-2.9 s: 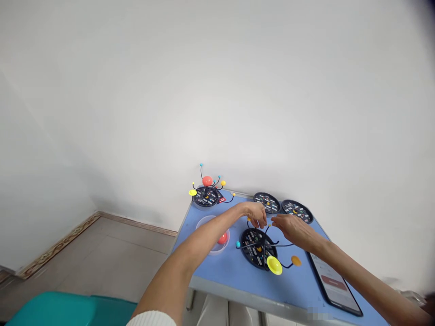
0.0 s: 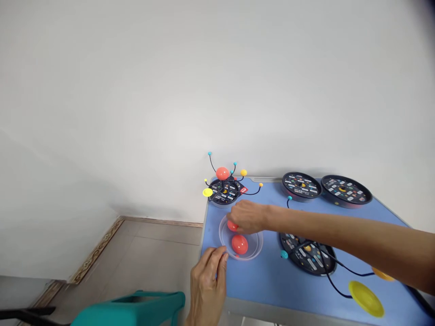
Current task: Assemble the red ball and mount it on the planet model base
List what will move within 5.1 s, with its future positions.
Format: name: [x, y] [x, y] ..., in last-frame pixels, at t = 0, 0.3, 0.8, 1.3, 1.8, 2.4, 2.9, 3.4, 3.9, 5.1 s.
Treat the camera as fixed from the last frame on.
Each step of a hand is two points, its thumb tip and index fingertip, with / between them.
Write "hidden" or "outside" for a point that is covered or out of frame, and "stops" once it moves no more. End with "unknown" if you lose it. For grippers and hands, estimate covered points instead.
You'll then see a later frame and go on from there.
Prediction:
red ball half: [232, 225] [239, 218] [245, 214] [245, 220] hidden hidden [236, 230] stops
red ball half: [239, 244] [239, 244] [241, 240] [226, 227] [224, 219] [225, 218] [241, 250] [240, 256] stops
small red planet bead: [237, 256] [237, 256] [237, 256] [237, 256] [237, 256] [283, 242] [348, 222] [377, 231] [356, 236] [348, 244]
left hand: [223, 254]/[230, 249] [220, 250]/[227, 244] [242, 241]/[241, 240] [225, 230]/[230, 217] [225, 223]/[225, 212] [228, 222]/[227, 213] [241, 248]/[243, 230] [327, 234]/[333, 240] [336, 242]/[340, 245] [337, 241]/[338, 243]
right hand: [238, 224]/[237, 224] [243, 218]/[244, 225] [250, 212]/[250, 219] [248, 227]/[250, 227] [237, 246]/[241, 251] [239, 249]/[242, 251] [355, 225]/[353, 226] [382, 232]/[375, 232] [360, 238]/[355, 239] [350, 241]/[351, 250]

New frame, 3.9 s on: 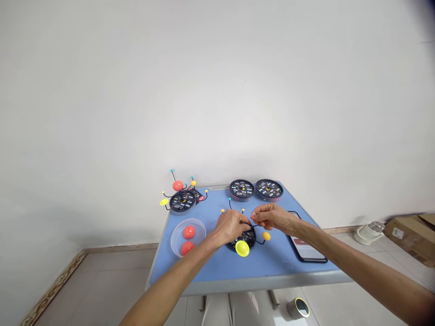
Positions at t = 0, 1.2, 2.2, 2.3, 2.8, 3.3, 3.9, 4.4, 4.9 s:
red ball half: [189, 232] [189, 232] [189, 232] [189, 232] [189, 232] [189, 232] [187, 236] [179, 225] [235, 318]
red ball half: [187, 248] [187, 248] [187, 248] [187, 248] [187, 248] [175, 242] [158, 234] [147, 251] outside
left hand: [248, 226]/[252, 228] [250, 226]/[253, 228] [250, 225]/[253, 224] [250, 225]/[253, 224] [206, 223]/[212, 222] [189, 253]/[189, 253] [153, 231]/[164, 224] [146, 259]/[154, 235] outside/[231, 295]
right hand: [253, 219]/[254, 221] [251, 223]/[254, 229] [250, 221]/[258, 231] [250, 221]/[258, 231] [253, 220]/[249, 220] unknown

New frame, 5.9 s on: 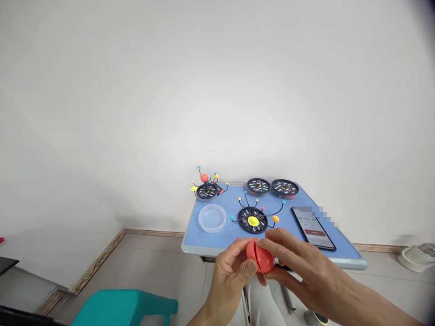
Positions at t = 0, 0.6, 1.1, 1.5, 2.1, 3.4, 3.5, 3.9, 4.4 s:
red ball half: [264, 258] [265, 263] [262, 242] [257, 218] [258, 200] [256, 200] [251, 196] [248, 197] [253, 195]
red ball half: [252, 254] [256, 263] [254, 242] [253, 220] [254, 200] [254, 201] [248, 198] [245, 199] [251, 197]
left hand: [257, 260]/[266, 242] [263, 283]/[262, 244] [259, 256]/[259, 226] [256, 229]/[261, 206] [265, 216]/[259, 190] [256, 208]/[258, 188] [252, 206]/[249, 186] [246, 206]/[244, 189] [255, 204]/[252, 185]
right hand: [273, 265]/[255, 249] [265, 276]/[255, 259] [263, 248]/[254, 249] [253, 224]/[249, 222] [260, 191]/[251, 201] [255, 188]/[258, 207] [252, 187]/[254, 204] [248, 201]/[242, 196] [249, 196]/[253, 205]

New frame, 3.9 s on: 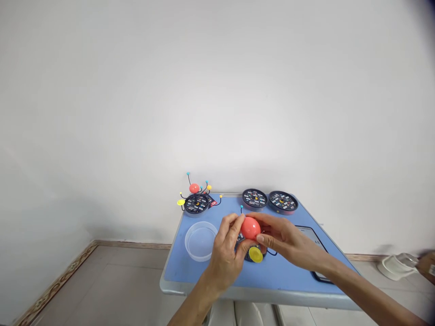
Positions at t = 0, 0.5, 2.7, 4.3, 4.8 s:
red ball half: [247, 228] [255, 224] [252, 227] [251, 225] [249, 224]
left hand: [249, 237]/[248, 215] [259, 234]/[257, 208] [245, 233]/[247, 240] unknown
right hand: [255, 236]/[243, 222] [254, 227]/[258, 236] [256, 230]/[254, 230] stops

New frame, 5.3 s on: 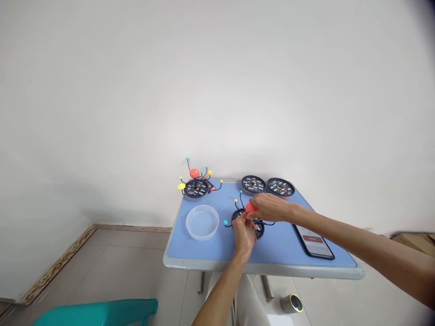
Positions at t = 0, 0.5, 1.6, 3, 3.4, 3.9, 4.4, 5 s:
red ball half: [252, 208] [251, 208] [252, 208] [245, 201] [206, 200] [204, 204] stops
red ball half: [249, 208] [248, 208] [249, 207] [241, 201] [202, 201] [200, 205] stops
small red planet bead: hidden hidden hidden [254, 207] [214, 204] [212, 208] stops
black planet model base with arms: [248, 225] [248, 226] [249, 224] [238, 221] [203, 220] stops
left hand: [254, 211]/[258, 219] [252, 214]/[258, 219] [248, 234]/[250, 233] [222, 228]/[226, 225] [188, 229]/[193, 229] [188, 230]/[194, 232] [191, 227]/[184, 221] [194, 235]/[188, 216]
right hand: [249, 213]/[257, 213] [248, 210]/[256, 210] [267, 227]/[268, 238] [256, 226]/[255, 233] [221, 222]/[221, 224] [219, 223]/[219, 226] [216, 220]/[217, 222] [217, 217]/[214, 216]

